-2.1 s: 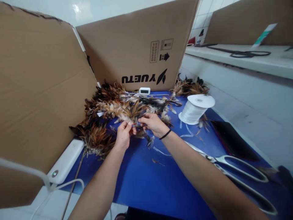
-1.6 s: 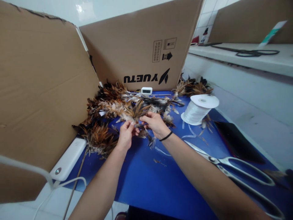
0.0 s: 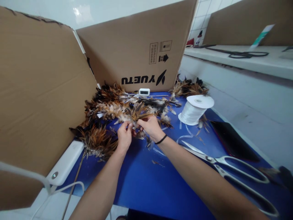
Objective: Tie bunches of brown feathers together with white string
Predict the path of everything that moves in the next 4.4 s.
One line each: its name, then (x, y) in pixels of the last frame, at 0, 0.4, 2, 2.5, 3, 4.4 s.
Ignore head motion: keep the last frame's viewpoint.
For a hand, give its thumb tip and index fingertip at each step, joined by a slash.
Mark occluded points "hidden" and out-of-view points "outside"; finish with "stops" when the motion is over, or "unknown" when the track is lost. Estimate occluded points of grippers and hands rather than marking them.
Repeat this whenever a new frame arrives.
bunch of brown feathers: (136, 116) (137, 114) (112, 107) (109, 105) (121, 112) (128, 116)
left hand: (132, 123)/(133, 127) (133, 124)/(133, 127) (113, 116)/(114, 118) (110, 117)/(111, 118) (118, 119)/(121, 123) (127, 126)/(130, 127)
right hand: (139, 122)/(138, 124) (138, 123)/(139, 126) (129, 122)/(129, 123) (121, 126)/(121, 126) (139, 113)/(134, 115) (134, 119)/(135, 121)

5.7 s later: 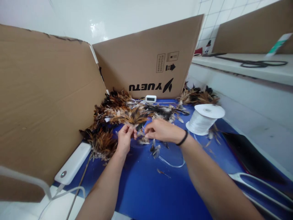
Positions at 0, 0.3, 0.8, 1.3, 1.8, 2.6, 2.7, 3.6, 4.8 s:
bunch of brown feathers: (135, 119) (139, 120) (141, 120) (138, 119) (148, 127) (165, 135) (165, 135) (165, 135) (164, 131)
white string: (170, 164) (170, 164) (170, 164) (170, 164) (164, 151) (167, 150) (166, 150) (167, 149) (158, 142)
left hand: (134, 126)/(133, 131) (137, 128)/(137, 133) (138, 129)/(137, 134) (138, 128)/(135, 131) (150, 136)/(148, 139) (161, 144)/(158, 148) (160, 144)/(157, 148) (160, 144)/(157, 148) (155, 140)/(155, 144)
right hand: (147, 136)/(147, 137) (135, 130)/(138, 133) (136, 131)/(138, 132) (158, 136)/(155, 134) (169, 155)/(168, 158) (168, 152)/(166, 155) (168, 152)/(166, 155) (169, 150)/(167, 153) (160, 140)/(160, 145)

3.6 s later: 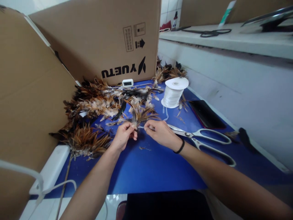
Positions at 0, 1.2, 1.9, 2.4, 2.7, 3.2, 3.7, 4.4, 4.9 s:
bunch of brown feathers: (141, 116) (139, 112) (149, 126) (137, 112) (136, 111) (139, 112) (139, 108) (137, 111) (135, 114)
white string: (141, 127) (129, 124) (132, 127) (125, 125) (126, 124) (132, 122) (131, 120) (130, 122) (131, 123)
left hand: (138, 125)/(136, 129) (131, 122)/(132, 126) (136, 129)/(136, 137) (127, 122)/(129, 126) (128, 123)/(131, 126) (132, 126)/(134, 127) (128, 122)/(130, 120) (132, 122)/(131, 124) (132, 124)/(133, 126)
right hand: (146, 128)/(145, 131) (137, 122)/(139, 126) (137, 125)/(138, 124) (131, 125)/(133, 125) (132, 123)/(132, 125) (133, 120)/(134, 126) (135, 118)/(138, 123) (133, 121)/(138, 126) (133, 124)/(134, 128)

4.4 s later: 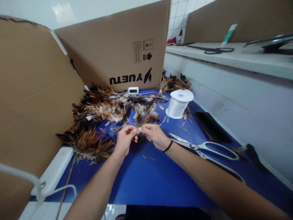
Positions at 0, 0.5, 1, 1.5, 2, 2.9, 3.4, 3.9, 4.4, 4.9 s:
bunch of brown feathers: (143, 119) (141, 122) (140, 120) (140, 121) (142, 126) (145, 132) (146, 133) stops
white string: (139, 130) (139, 131) (138, 130) (138, 131) (141, 132) (144, 134) stops
left hand: (138, 129)/(137, 131) (137, 131)/(139, 133) (136, 130)/(138, 131) (136, 129)/(137, 130) (139, 131)/(138, 133) (146, 139)/(143, 139) (147, 137)/(143, 138) (148, 138)/(143, 138) (148, 137)/(142, 139) (146, 138)/(141, 136)
right hand: (139, 128)/(144, 133) (138, 131)/(139, 135) (137, 130)/(142, 135) (137, 131)/(141, 134) (143, 133)/(141, 135) (145, 134)/(144, 136) (149, 136)/(147, 136) (148, 138)/(148, 141) (147, 139)/(149, 142) (148, 137)/(144, 137)

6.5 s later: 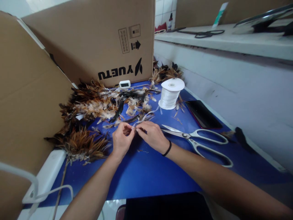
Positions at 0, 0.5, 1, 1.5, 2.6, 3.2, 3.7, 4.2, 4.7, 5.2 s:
bunch of brown feathers: (137, 131) (137, 131) (137, 132) (137, 133) (142, 141) (148, 139) (120, 115) (114, 113) stops
large silver scissors: (189, 136) (189, 136) (189, 136) (189, 136) (189, 136) (189, 136) (188, 136) (188, 136) (179, 138) (152, 142)
left hand: (135, 129)/(131, 128) (136, 129)/(131, 128) (135, 128)/(130, 128) (133, 127)/(128, 127) (131, 127)/(128, 124) (136, 132)/(141, 130) (128, 124)/(127, 124) (124, 123)/(120, 124) stops
right hand: (138, 129)/(135, 130) (139, 129)/(138, 130) (138, 128)/(139, 130) (139, 129)/(140, 131) (141, 131)/(141, 133) (141, 129)/(143, 132) (199, 145)/(197, 143) (205, 149)/(197, 140) (183, 156)/(180, 136) (153, 154)/(152, 149)

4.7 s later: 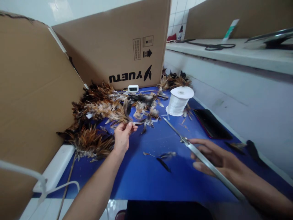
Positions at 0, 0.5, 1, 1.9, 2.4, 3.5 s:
bunch of brown feathers: (125, 114) (124, 115) (126, 116) (128, 117) (127, 117) (125, 161)
large silver scissors: (189, 144) (161, 145) (153, 140) (154, 140) (172, 138) (178, 146)
white string: (144, 123) (143, 123) (145, 124) (155, 135) stops
left hand: (133, 123)/(131, 124) (133, 123)/(132, 124) (134, 124)/(133, 125) (137, 125)/(136, 126) (134, 124)/(130, 124) (112, 170)/(118, 168)
right hand: (193, 162)/(189, 143) (163, 156)/(160, 152) (153, 147)/(155, 147) (151, 146)/(154, 148) (177, 147)/(173, 138) (189, 155)/(186, 143)

